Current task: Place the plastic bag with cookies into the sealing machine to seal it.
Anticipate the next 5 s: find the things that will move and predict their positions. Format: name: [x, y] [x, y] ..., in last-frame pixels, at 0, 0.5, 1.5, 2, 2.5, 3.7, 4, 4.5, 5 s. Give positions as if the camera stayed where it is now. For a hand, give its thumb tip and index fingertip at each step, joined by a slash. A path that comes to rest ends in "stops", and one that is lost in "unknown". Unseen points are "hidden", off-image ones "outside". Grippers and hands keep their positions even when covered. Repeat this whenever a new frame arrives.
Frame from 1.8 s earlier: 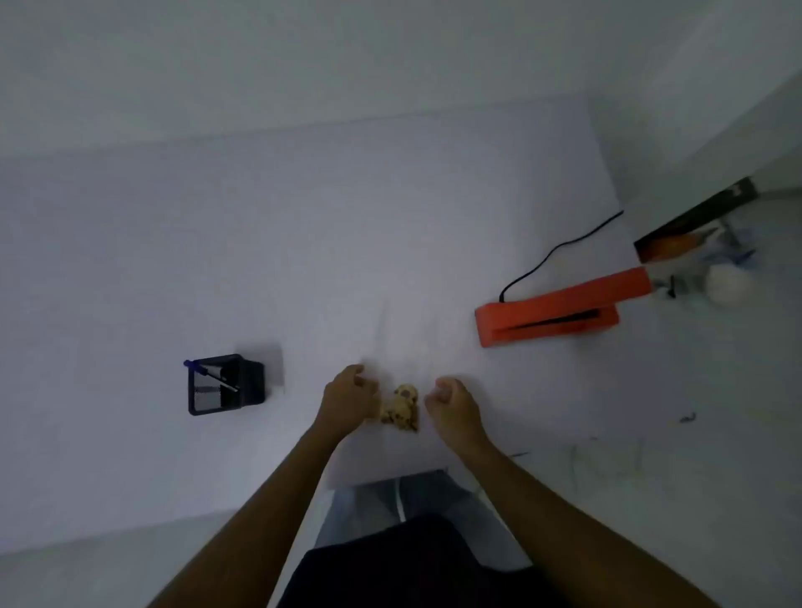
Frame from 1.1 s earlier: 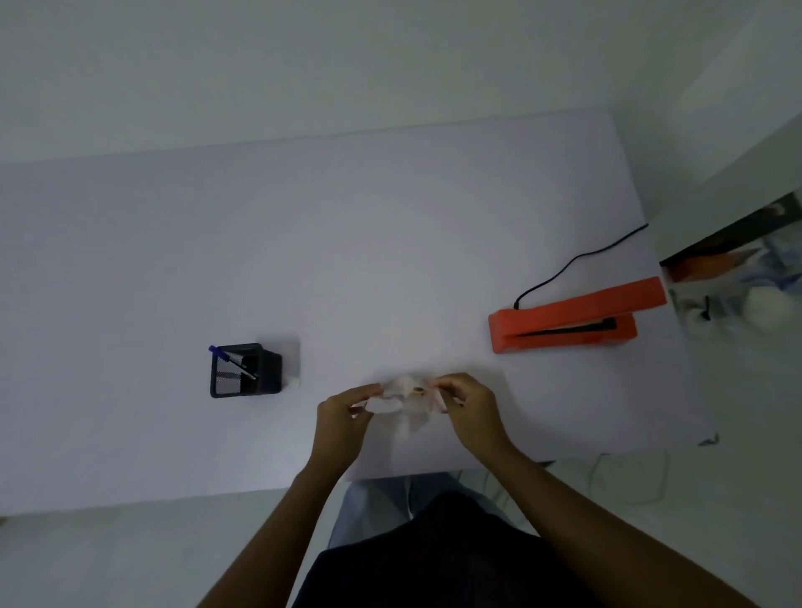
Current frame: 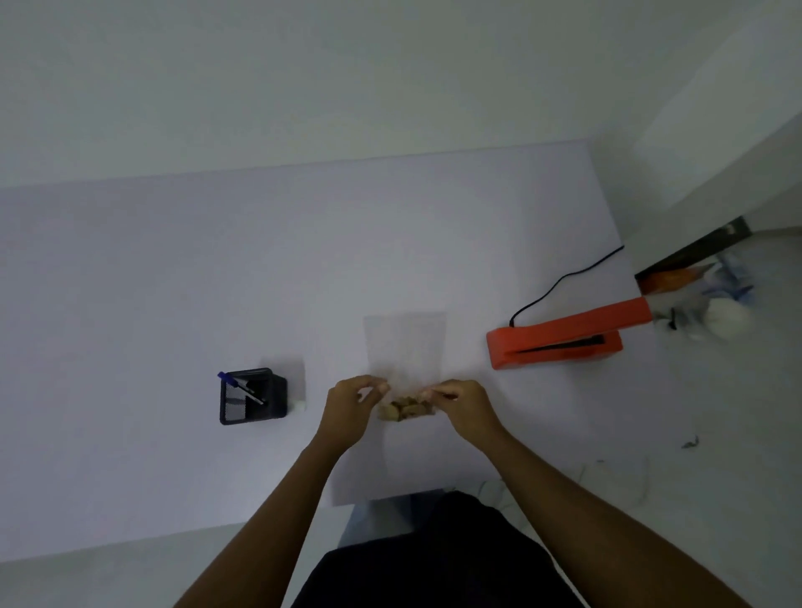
clear plastic bag of cookies: [406, 370] [406, 342] [540, 399] [573, 411] [581, 402] [576, 400] [574, 401] [570, 403] [567, 401]
left hand: [382, 387]/[388, 386] [379, 365]/[386, 358] [528, 411]/[532, 414] [560, 411]/[565, 419] [560, 396]/[563, 398] [549, 353]/[551, 358] [542, 353]/[551, 359] [539, 355]/[530, 363] [537, 352]/[528, 363]
right hand: [428, 396]/[425, 393] [418, 377]/[413, 367] [554, 418]/[547, 417] [586, 430]/[580, 425] [595, 416]/[589, 414] [589, 359]/[578, 372] [588, 360]/[577, 372] stops

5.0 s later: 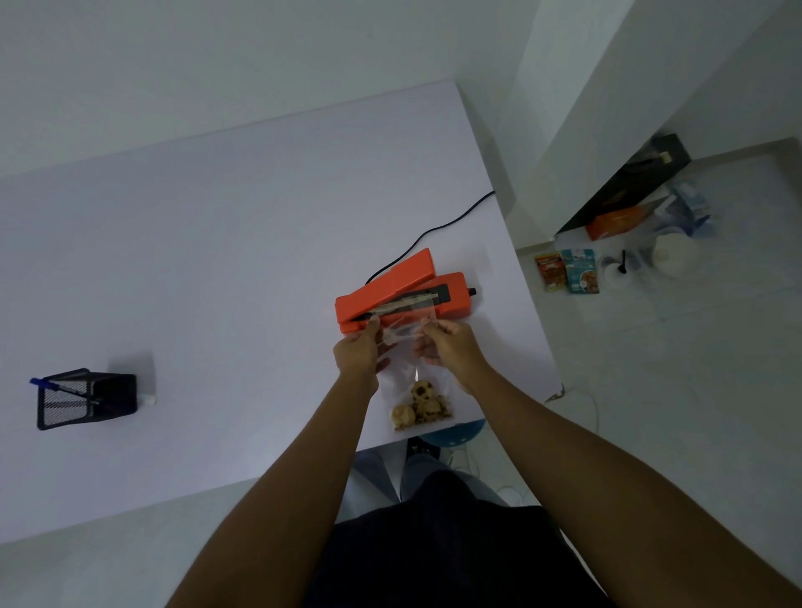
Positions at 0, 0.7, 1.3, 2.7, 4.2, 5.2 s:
right hand: [424, 324]/[417, 335] [425, 321]/[419, 331] [425, 320]/[419, 330] [426, 317]/[421, 328] [459, 270]/[465, 290] [462, 279]/[466, 298]

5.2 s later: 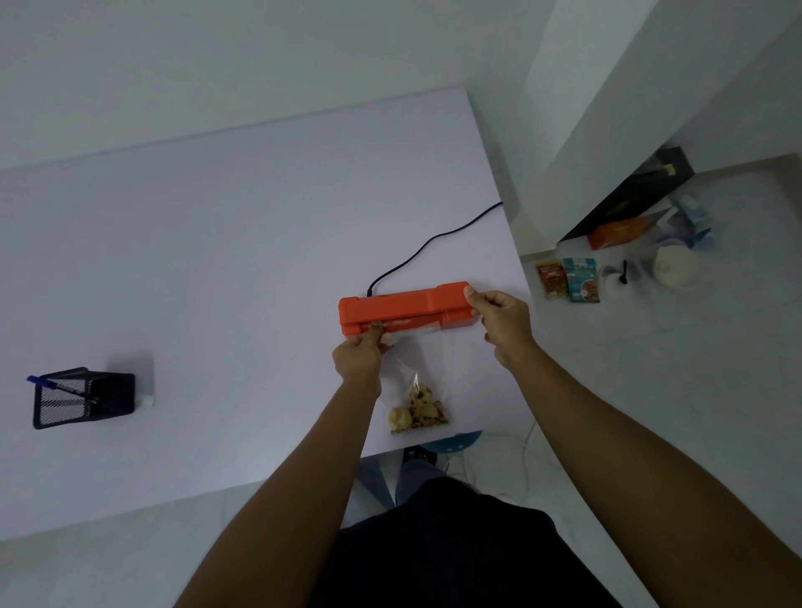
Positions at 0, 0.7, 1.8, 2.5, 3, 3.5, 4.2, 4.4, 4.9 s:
clear plastic bag of cookies: [412, 374] [412, 374] [410, 370] [408, 364] [409, 365] [419, 349] [314, 375] [233, 381] [216, 352]
left hand: [378, 324]/[380, 338] [378, 325]/[379, 337] [380, 319]/[378, 333] [374, 326]/[379, 329] [377, 327]/[380, 324] [395, 316]/[397, 312] [265, 354]/[277, 348] [185, 357]/[197, 350] [196, 382]/[198, 379]
right hand: [468, 288]/[471, 307] [467, 289]/[472, 313] [458, 270]/[461, 273] [455, 321]/[461, 291] [456, 320]/[461, 291] [456, 321]/[459, 293] [329, 399]/[336, 352] [264, 402]/[260, 389] [231, 370]/[230, 371]

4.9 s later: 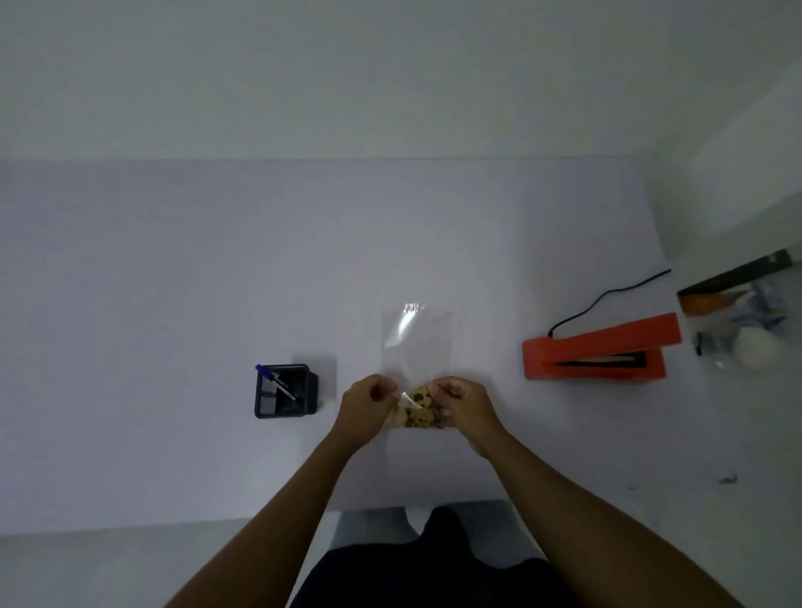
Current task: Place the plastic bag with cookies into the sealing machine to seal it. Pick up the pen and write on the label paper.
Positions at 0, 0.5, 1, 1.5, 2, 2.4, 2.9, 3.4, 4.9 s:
blue marker pen: [276, 382] [276, 382] [276, 382] [276, 385] [281, 360] [309, 360] [317, 374] [305, 366] [357, 385]
black mesh pen holder: [286, 391] [286, 391] [286, 391] [284, 392] [275, 379] [249, 351] stops
left hand: [397, 395]/[397, 392] [392, 406]/[391, 399] [331, 381]/[329, 376] [255, 391]/[262, 393] [247, 387]/[235, 408] [219, 361]/[214, 382] [278, 394]/[285, 385] [263, 388]/[254, 420] [279, 415]/[280, 403]
right hand: [432, 389]/[427, 390] [441, 402]/[441, 390] [414, 378]/[415, 370] [287, 381]/[286, 381] [278, 359]/[279, 359] [328, 352]/[325, 335] [302, 350]/[280, 376] [296, 361]/[286, 376] [346, 362]/[329, 370]

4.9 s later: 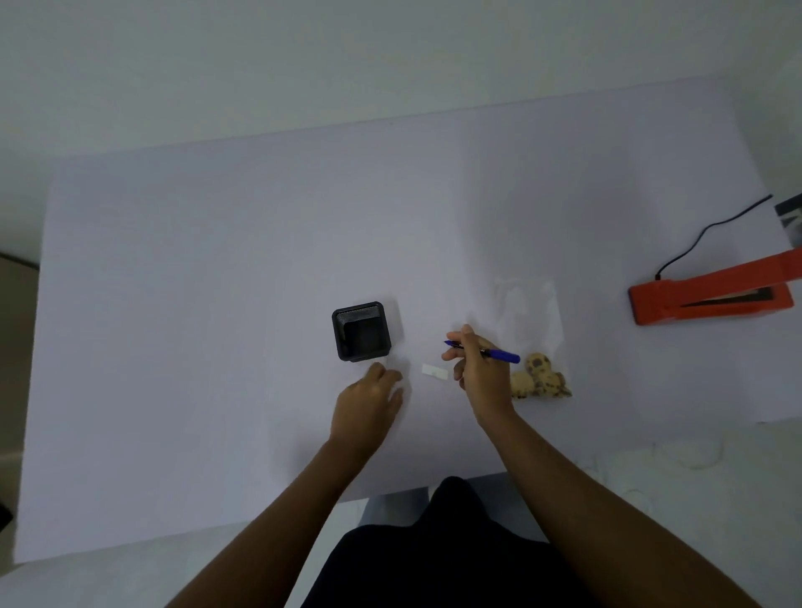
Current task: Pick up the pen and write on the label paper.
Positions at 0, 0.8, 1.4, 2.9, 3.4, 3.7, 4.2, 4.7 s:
blue marker pen: [482, 351] [465, 376] [454, 382] [450, 374] stops
left hand: [399, 391]/[395, 380] [427, 375]/[427, 373] [423, 377]/[420, 380] [426, 385]/[416, 386] stops
right hand: [468, 329]/[449, 339] [454, 375]/[446, 355] [430, 368]/[439, 359] [432, 365]/[433, 392] [429, 364]/[430, 389] [434, 363]/[437, 390] stops

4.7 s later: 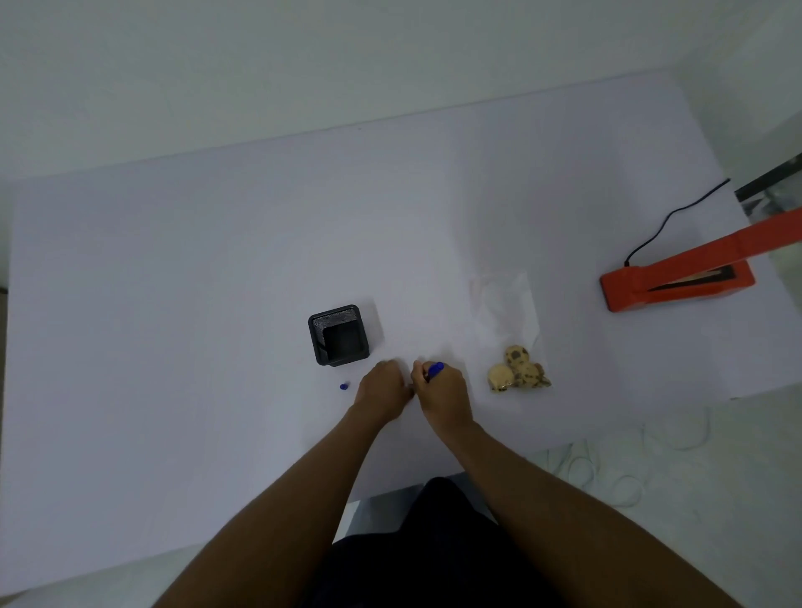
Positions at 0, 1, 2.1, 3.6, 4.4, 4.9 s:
blue marker pen: [430, 374] [428, 378] [432, 383] [429, 383] [405, 340] [406, 314]
small blue pen cap: [343, 386] [343, 386] [343, 386] [342, 386] [335, 345] [340, 325]
left hand: [412, 383]/[400, 384] [412, 384]/[400, 385] [413, 383]/[400, 384] [345, 385]/[343, 392] [312, 339]/[343, 361] [319, 318]/[351, 348]
right hand: [417, 363]/[421, 391] [417, 367]/[420, 390] [421, 371]/[423, 396] [400, 366]/[404, 388] [381, 300]/[350, 328] [377, 279]/[370, 321]

